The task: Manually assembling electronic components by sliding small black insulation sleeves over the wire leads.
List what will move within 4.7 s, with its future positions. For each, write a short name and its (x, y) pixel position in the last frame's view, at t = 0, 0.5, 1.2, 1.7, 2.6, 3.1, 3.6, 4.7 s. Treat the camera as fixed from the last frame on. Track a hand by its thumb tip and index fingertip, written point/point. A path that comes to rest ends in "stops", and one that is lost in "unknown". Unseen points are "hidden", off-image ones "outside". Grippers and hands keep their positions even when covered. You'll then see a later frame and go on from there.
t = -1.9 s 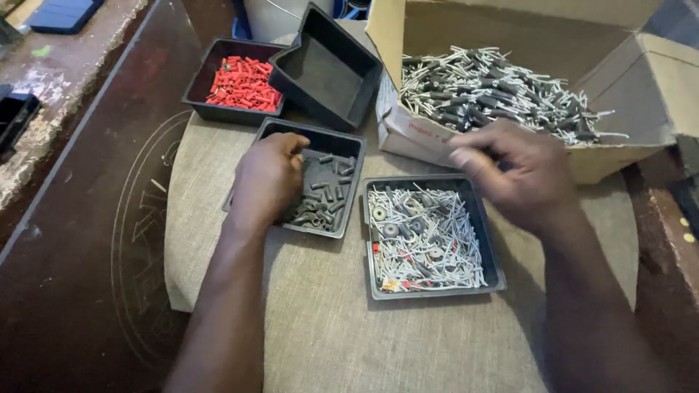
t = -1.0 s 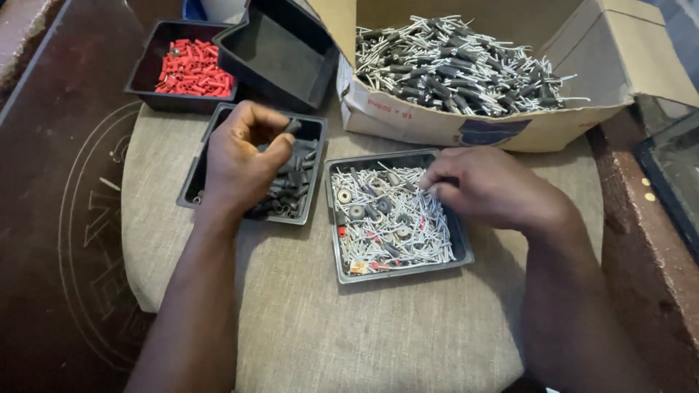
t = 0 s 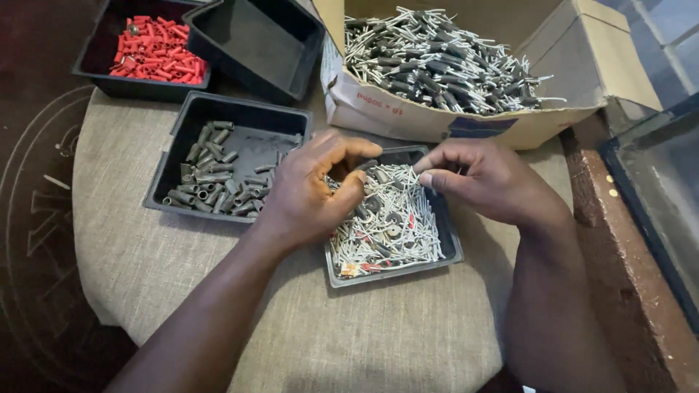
right hand: (424, 175)/(414, 172) (415, 197)/(409, 193) (420, 195)/(414, 200) (423, 221)/(424, 214) (417, 203)/(421, 198) (423, 218)/(430, 213) (432, 206)/(430, 207) (431, 218)/(434, 215)

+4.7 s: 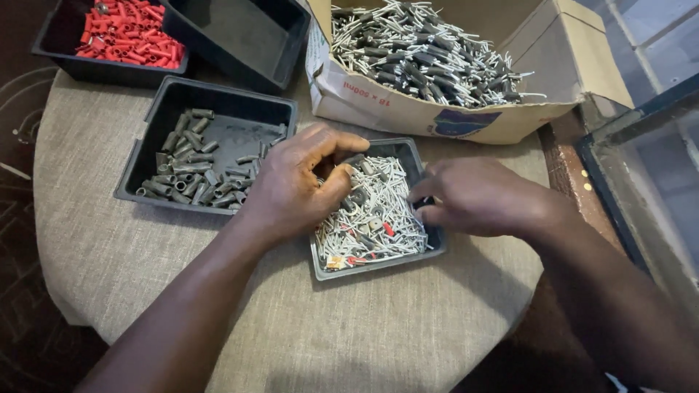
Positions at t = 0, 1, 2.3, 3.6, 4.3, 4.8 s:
bunch of white wire leads: hidden (393, 159) (411, 194) (386, 163) (386, 155) (371, 171)
left hand: (344, 166)/(366, 144) (365, 198)/(389, 175) (361, 188)/(377, 165) (358, 191)/(376, 187) (357, 172)/(360, 159) (344, 177)/(346, 174)
right hand: (417, 210)/(419, 207) (398, 164)/(387, 168) (405, 190)/(400, 196) (397, 115)/(358, 134) (386, 156)/(357, 135) (408, 113)/(339, 144)

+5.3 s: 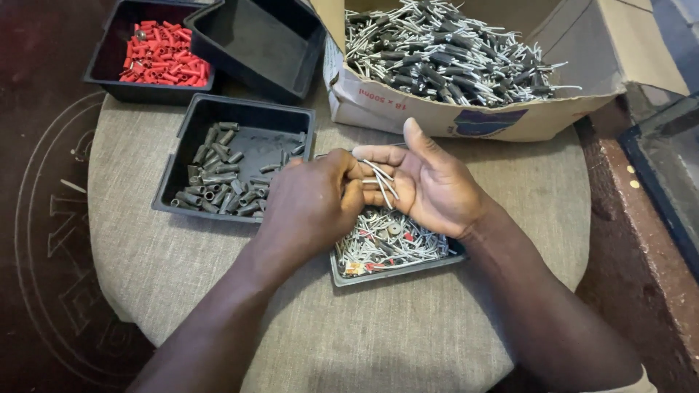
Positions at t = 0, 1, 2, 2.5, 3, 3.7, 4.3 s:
bunch of white wire leads: (380, 181) (389, 190) (371, 168) (372, 166) (370, 177) (378, 189) (385, 171)
left hand: (358, 184)/(354, 186) (376, 186)/(377, 179) (380, 176)/(389, 154) (375, 183)/(364, 167) (383, 198)/(358, 188) (388, 200)/(365, 201) (371, 169)/(358, 181)
right hand: (414, 122)/(350, 154) (395, 148)/(352, 160) (389, 164)/(383, 152) (389, 168)/(384, 158) (382, 180)/(378, 169) (386, 194)/(375, 189) (380, 184)/(372, 166)

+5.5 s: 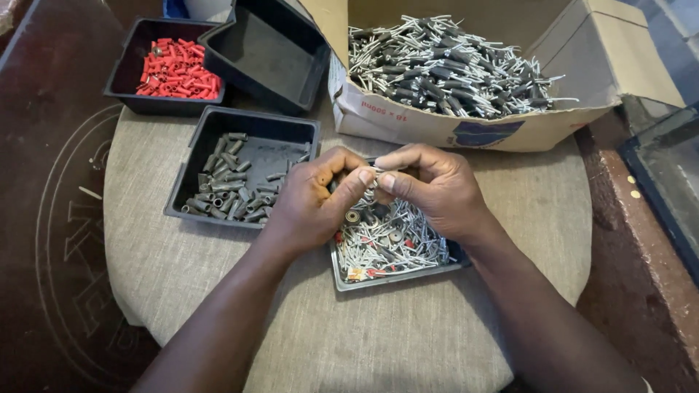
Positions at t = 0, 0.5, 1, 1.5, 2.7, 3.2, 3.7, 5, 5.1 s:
bunch of white wire leads: (375, 171) (380, 172) (372, 187) (372, 185) (381, 189) (379, 186) (373, 179) (382, 176) (382, 175)
left hand: (368, 174)/(372, 182) (344, 179)/(371, 164) (352, 189)/(373, 167) (357, 188)/(390, 138) (362, 208)/(394, 146) (367, 207)/(387, 145) (368, 194)/(375, 164) (365, 178)/(378, 139) (366, 179)/(379, 138)
right hand: (384, 180)/(379, 163) (388, 180)/(384, 167) (384, 190)/(377, 184) (383, 192)/(375, 182) (393, 182)/(386, 187) (386, 183)/(378, 182) (379, 191)/(379, 172) (387, 184)/(383, 174) (388, 183)/(383, 176)

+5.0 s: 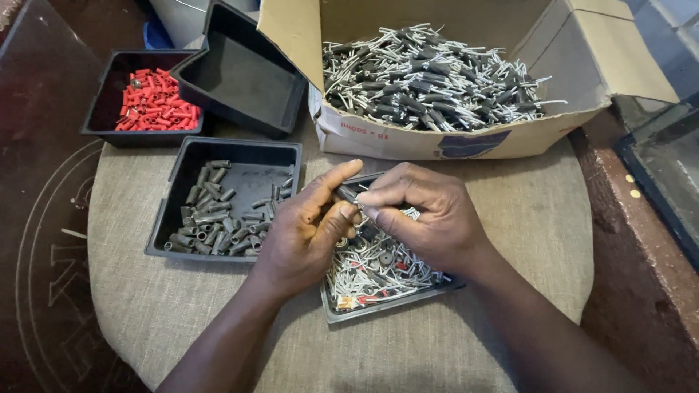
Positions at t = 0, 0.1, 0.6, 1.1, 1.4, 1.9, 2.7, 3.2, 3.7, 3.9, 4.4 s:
small black insulation sleeve: (347, 194) (347, 195) (342, 190) (348, 193) (343, 195) (344, 191) (346, 192) (330, 183) (356, 195) stops
bunch of white wire leads: (362, 203) (362, 202) (356, 197) (363, 197) (366, 197) (355, 191) (350, 192) (341, 182) (360, 193) (365, 197) (357, 197)
left hand: (345, 206)/(356, 164) (346, 206)/(357, 163) (343, 207)/(344, 159) (343, 211)/(352, 165) (342, 197)/(360, 182) (342, 193)/(355, 177) (347, 198)/(356, 177) (331, 187)/(338, 166) (359, 204)/(361, 177) (359, 204)/(361, 178) (356, 207)/(353, 166)
right hand: (368, 210)/(362, 201) (368, 210)/(363, 204) (363, 207)/(356, 198) (367, 200)/(362, 195) (364, 201)/(363, 167) (371, 188)/(361, 180) (372, 190)/(366, 179) (417, 166)/(409, 153) (380, 190)/(375, 179) (379, 194)/(373, 184) (378, 203)/(375, 191)

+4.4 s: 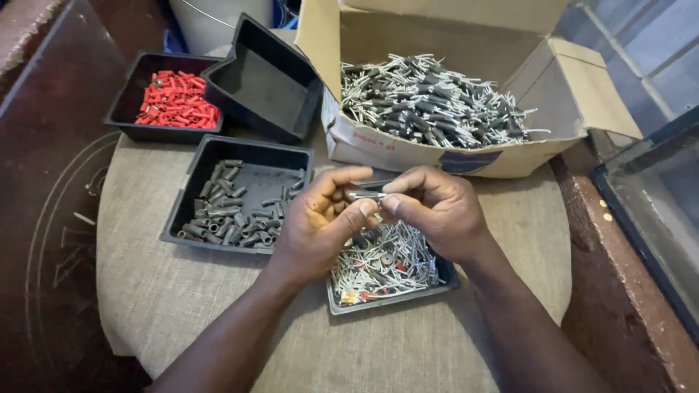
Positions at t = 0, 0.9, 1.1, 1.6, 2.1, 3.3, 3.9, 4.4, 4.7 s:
left hand: (370, 204)/(368, 168) (239, 180)/(248, 164) (244, 207)/(243, 183) (235, 172)/(235, 164) (239, 171)/(239, 166) (256, 163)/(250, 166) (294, 162)/(303, 140) (351, 191)/(359, 171) (353, 196)/(363, 172)
right hand: (388, 204)/(385, 193) (440, 119)/(438, 115) (402, 165)/(397, 160) (401, 166)/(395, 159) (403, 178)/(396, 169) (407, 248)/(392, 236) (408, 232)/(403, 234) (405, 237)/(400, 228) (396, 241)/(404, 238)

